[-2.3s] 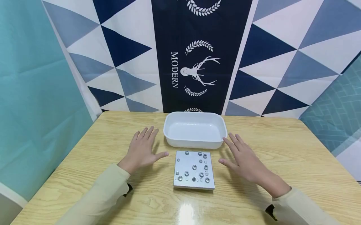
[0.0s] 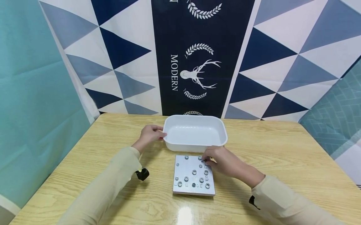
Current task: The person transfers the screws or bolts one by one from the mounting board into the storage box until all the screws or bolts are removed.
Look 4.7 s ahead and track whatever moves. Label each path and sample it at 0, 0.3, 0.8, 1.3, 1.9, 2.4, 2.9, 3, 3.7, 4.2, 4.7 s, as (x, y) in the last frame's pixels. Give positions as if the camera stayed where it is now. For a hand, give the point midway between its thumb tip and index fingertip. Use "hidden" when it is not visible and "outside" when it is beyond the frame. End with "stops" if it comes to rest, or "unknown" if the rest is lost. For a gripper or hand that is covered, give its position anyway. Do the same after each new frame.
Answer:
silver socket-head bolt: (205, 161) (205, 160) hidden hidden (204, 158) (203, 154) (201, 143) (201, 142) (198, 130) (196, 126) (195, 127)
right hand: (210, 163) (209, 163) (209, 163) (209, 161) (209, 158) (209, 152) (207, 141) (206, 140) (202, 130) (200, 125) (198, 126)

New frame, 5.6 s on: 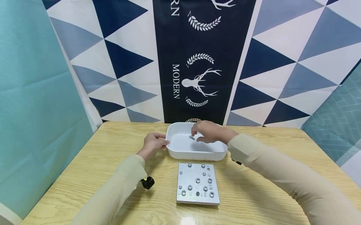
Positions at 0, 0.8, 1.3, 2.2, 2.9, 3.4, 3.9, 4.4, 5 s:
silver socket-head bolt: (210, 181) (210, 181) (210, 181) (209, 179) (209, 180) (211, 179) (211, 178) (208, 173) (209, 163)
right hand: (201, 140) (208, 163) (212, 176) (215, 182) (214, 181) (215, 180) (217, 178) (214, 171) (215, 162)

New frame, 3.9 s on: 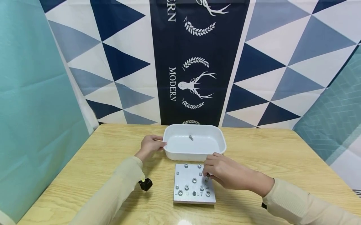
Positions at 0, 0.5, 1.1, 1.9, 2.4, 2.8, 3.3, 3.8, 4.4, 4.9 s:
silver socket-head bolt: (207, 177) (204, 171) (204, 162) (196, 145) (187, 142) (187, 138) (184, 135) (183, 134) (177, 140) (177, 140)
right hand: (212, 177) (210, 170) (211, 161) (204, 146) (196, 141) (195, 136) (194, 133) (195, 132) (193, 131) (195, 144)

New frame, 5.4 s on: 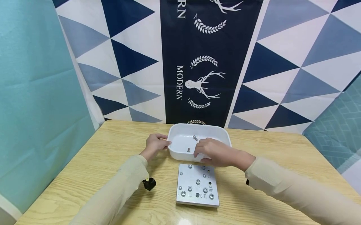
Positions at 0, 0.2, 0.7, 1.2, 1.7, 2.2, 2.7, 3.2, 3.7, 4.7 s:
thinner silver socket-head bolt: (204, 176) (204, 176) (204, 176) (204, 175) (204, 175) (204, 175) (204, 173) (204, 172) (205, 171) (204, 157)
right hand: (204, 160) (205, 167) (207, 177) (208, 178) (208, 178) (208, 177) (208, 175) (209, 173) (210, 172) (210, 157)

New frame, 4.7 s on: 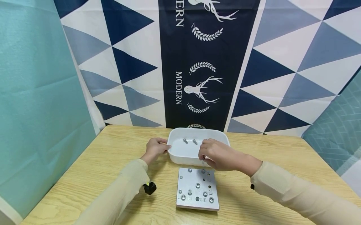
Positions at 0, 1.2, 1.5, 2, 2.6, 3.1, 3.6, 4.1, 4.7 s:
thinner silver socket-head bolt: (203, 161) (202, 147) (202, 145) (201, 141) (201, 139) (197, 139) (194, 147) stops
right hand: (209, 160) (207, 146) (206, 143) (206, 139) (205, 137) (201, 136) (203, 139) (209, 153) (215, 183)

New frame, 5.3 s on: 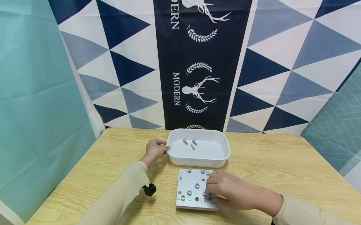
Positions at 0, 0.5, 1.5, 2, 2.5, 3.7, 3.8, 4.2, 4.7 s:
silver socket-head bolt: (211, 199) (210, 200) (211, 199) (210, 198) (210, 196) (209, 171) (209, 169) (210, 164) (210, 155)
right hand: (215, 199) (215, 203) (214, 202) (214, 202) (214, 197) (212, 172) (213, 170) (215, 164) (214, 154)

